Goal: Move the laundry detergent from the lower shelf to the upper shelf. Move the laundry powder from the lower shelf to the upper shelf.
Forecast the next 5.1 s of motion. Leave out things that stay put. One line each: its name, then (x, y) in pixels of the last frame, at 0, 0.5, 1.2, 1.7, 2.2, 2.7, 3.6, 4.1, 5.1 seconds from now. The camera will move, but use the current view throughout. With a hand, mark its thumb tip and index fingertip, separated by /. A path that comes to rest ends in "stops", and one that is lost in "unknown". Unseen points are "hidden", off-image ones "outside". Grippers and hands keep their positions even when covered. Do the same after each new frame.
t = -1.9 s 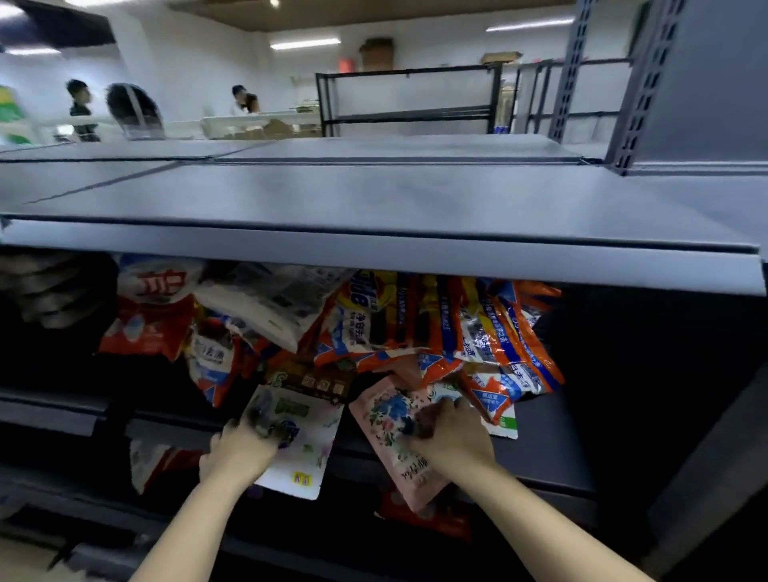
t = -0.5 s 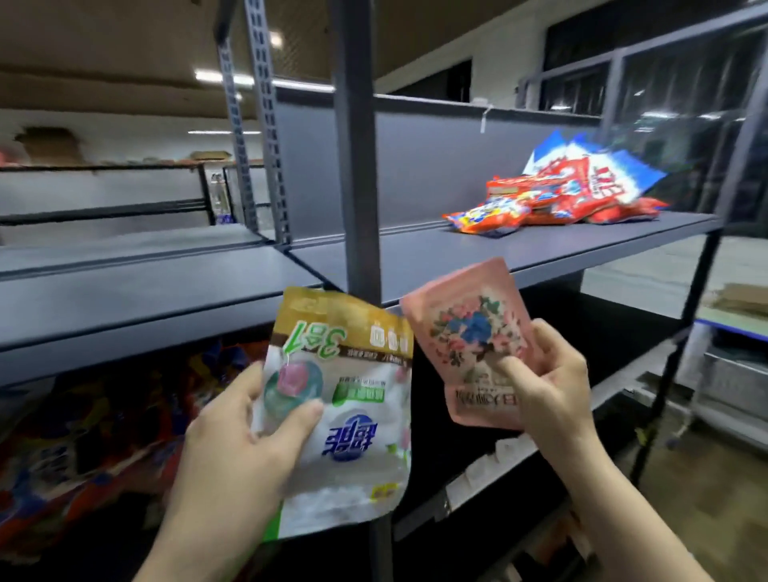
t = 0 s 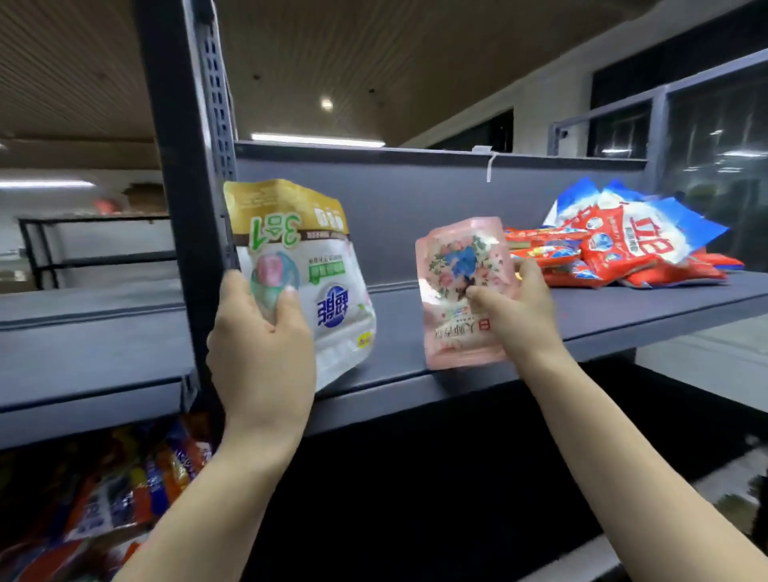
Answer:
white and gold detergent pod pouch: (306, 278) (300, 286) (333, 304) (342, 300) stops
pink floral detergent pouch: (466, 292) (406, 323) stops
left hand: (284, 282)/(276, 293) (294, 263)/(282, 272) (347, 298)/(356, 300) (344, 305)/(343, 308) (167, 436)/(178, 445) outside outside outside outside
right hand: (471, 292)/(489, 271) (420, 311)/(425, 297) (395, 328)/(388, 324) (393, 316)/(387, 307) (296, 437)/(290, 437) outside outside outside outside

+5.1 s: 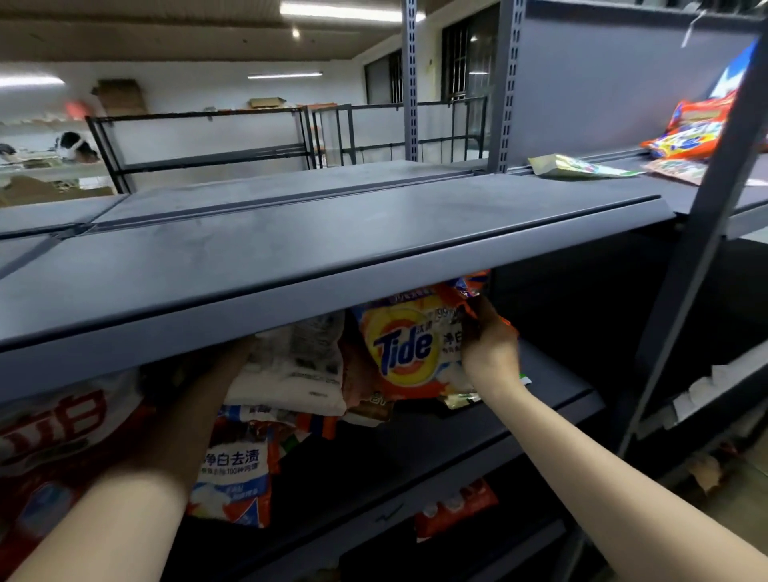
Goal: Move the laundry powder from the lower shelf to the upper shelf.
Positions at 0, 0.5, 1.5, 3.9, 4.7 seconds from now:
white and blue laundry powder bag: (292, 366) (401, 350) outside (757, 46) (754, 87)
orange Tide powder bag: (420, 342) (577, 350) outside outside outside
left hand: (254, 333)/(263, 337) (361, 337)/(341, 328) outside outside outside
right hand: (470, 315)/(460, 296) (653, 348)/(640, 345) outside outside outside

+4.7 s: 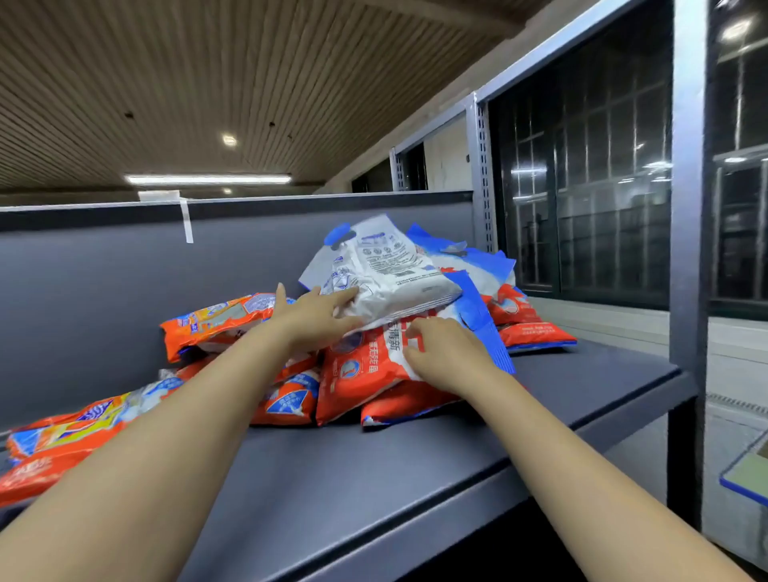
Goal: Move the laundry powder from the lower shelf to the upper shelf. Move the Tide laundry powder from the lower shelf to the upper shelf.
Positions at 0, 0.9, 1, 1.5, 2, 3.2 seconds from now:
white and blue laundry powder bag: (378, 276) (379, 295) stops
left hand: (365, 313)/(357, 283) (334, 363)/(322, 325) (339, 365)/(327, 335) (234, 397)/(226, 397) unknown
right hand: (410, 344)/(408, 333) (405, 364)/(397, 340) (400, 367)/(397, 346) (309, 413)/(315, 393) unknown

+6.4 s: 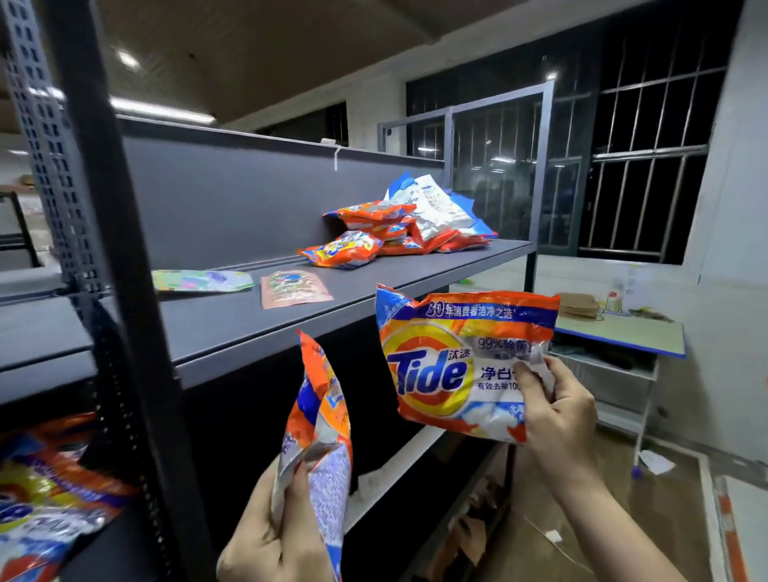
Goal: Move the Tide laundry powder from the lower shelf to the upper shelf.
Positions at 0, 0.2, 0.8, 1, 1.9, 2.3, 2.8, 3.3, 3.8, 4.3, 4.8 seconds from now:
orange Tide powder bag: hidden (369, 350) (359, 165) (343, 152) (333, 230) stops
orange Tide powder bag: (466, 362) (517, 328) (507, 240) (485, 225) (400, 233) stops
right hand: (516, 364)/(510, 365) (562, 327)/(556, 330) (537, 238)/(532, 238) (512, 222)/(509, 225) (411, 228)/(416, 225) (413, 239)/(411, 229) (424, 246)/(418, 240) (437, 273)/(430, 265) (367, 404)/(353, 388) outside/(155, 556) outside/(22, 577)

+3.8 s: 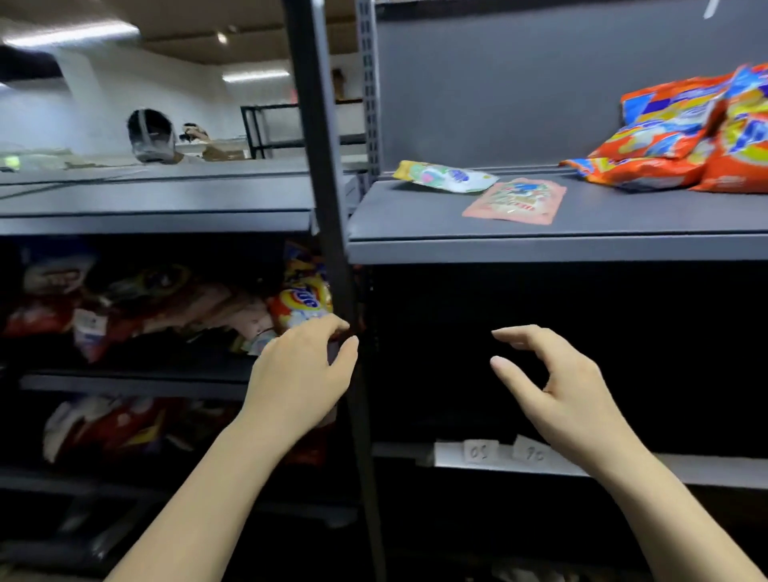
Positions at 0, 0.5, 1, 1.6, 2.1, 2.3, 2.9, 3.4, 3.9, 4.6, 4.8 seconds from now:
orange Tide powder bag: hidden (320, 265) (320, 265) (320, 265) (314, 277) (307, 285) (315, 297) (291, 305) (254, 310) (351, 297) (421, 223)
orange Tide powder bag: (302, 300) (302, 300) (302, 300) (310, 307) (313, 313) (324, 315) (331, 301) (323, 318) (371, 333) (649, 354) outside
left hand: (352, 334)/(350, 326) (219, 368)/(220, 355) (224, 327)/(219, 333) (254, 283)/(261, 284) (277, 277)/(284, 287) (282, 278)/(286, 292) (296, 278)/(301, 291) (252, 289)/(268, 292) (207, 307)/(207, 308) (293, 307)/(302, 286) (373, 232)/(385, 212)
right hand: (493, 362)/(488, 335) (293, 389)/(291, 362) (271, 354)/(279, 334) (309, 324)/(316, 335) (304, 325)/(311, 329) (322, 328)/(325, 320) (317, 307)/(309, 295) (281, 308)/(305, 323) (306, 329)/(352, 342) (699, 383)/(701, 402) outside

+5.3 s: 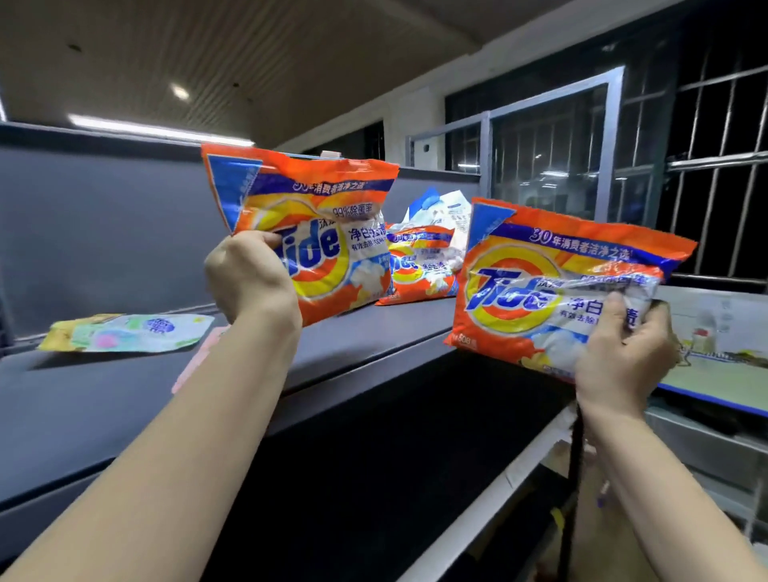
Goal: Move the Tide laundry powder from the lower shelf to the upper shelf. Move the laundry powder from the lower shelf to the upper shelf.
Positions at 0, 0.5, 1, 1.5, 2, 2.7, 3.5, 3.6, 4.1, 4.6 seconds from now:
orange Tide powder bag: (310, 234) (369, 273) (357, 288) (381, 281) (382, 282) (382, 282) hidden hidden hidden hidden
orange Tide powder bag: (558, 292) (524, 256) (415, 281) (423, 283) (424, 272) (424, 272) hidden hidden hidden hidden
left hand: (277, 234)/(283, 232) (331, 261)/(338, 265) (350, 275)/(317, 268) (408, 280)/(374, 274) (391, 284)/(381, 290) (216, 524)/(218, 524) unknown
right hand: (625, 293)/(618, 307) (578, 245)/(574, 253) (449, 263)/(469, 242) (446, 269)/(438, 272) (447, 283)/(440, 277) (355, 460)/(341, 437) outside unknown

